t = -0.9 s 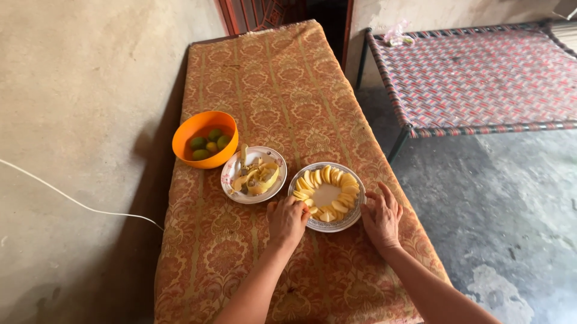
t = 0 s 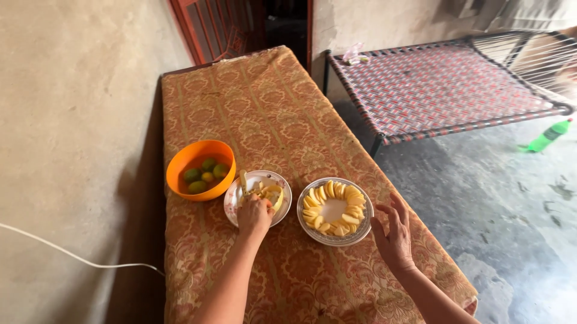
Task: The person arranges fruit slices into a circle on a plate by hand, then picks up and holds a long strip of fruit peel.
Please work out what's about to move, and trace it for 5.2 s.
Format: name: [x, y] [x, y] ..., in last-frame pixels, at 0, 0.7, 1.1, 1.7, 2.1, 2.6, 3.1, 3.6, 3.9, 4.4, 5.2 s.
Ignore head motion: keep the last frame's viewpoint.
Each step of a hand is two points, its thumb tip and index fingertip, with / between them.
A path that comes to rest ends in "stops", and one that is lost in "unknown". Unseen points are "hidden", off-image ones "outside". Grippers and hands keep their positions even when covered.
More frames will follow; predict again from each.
long strip of yellow fruit peel: [272, 198] [278, 178] [326, 175] [358, 168] [368, 160] [415, 183] [422, 175] [409, 197] [424, 187] [420, 197] [403, 187]
left hand: [272, 211]/[268, 207] [272, 169]/[274, 170] [317, 167]/[320, 167] [348, 170]/[350, 168] [352, 188]/[357, 186] [413, 169]/[407, 156] [425, 158]/[416, 155] [431, 140]/[428, 109] [425, 166]/[420, 157] [427, 161]/[424, 155] [406, 139]/[382, 110]
right hand: [373, 220]/[379, 206] [357, 212]/[361, 197] [352, 212]/[344, 199] [385, 204]/[367, 185] [404, 172]/[393, 164] [418, 166]/[400, 160] [425, 165]/[408, 158] [427, 166]/[408, 159] [430, 165]/[411, 157] [433, 163]/[415, 155] [431, 161]/[416, 153]

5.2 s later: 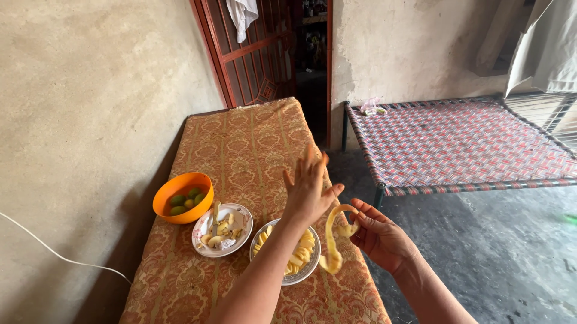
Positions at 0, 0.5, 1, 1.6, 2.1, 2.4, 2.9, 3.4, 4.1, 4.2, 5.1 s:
long strip of yellow fruit peel: [331, 234] [343, 232] [326, 237] [325, 227] [322, 232] [321, 235] [320, 243] [324, 244] [327, 245] [327, 245] [326, 252]
left hand: [340, 188]/[322, 158] [328, 206]/[331, 188] [326, 214]/[328, 198] [317, 208]/[316, 196] [316, 208]/[317, 198] [317, 212]/[316, 200] [322, 218]/[323, 207] [325, 220]/[326, 210] [327, 221]/[331, 212] [326, 220]/[330, 209] [329, 216]/[334, 210]
right hand: [363, 212]/[353, 202] [362, 209]/[352, 198] [353, 207]/[342, 198] [335, 227]/[337, 197] [329, 232]/[336, 196] [331, 229]/[337, 199] [331, 223]/[340, 196] [332, 221]/[341, 199] [335, 217]/[345, 203] [334, 217]/[345, 202] [337, 218]/[340, 202]

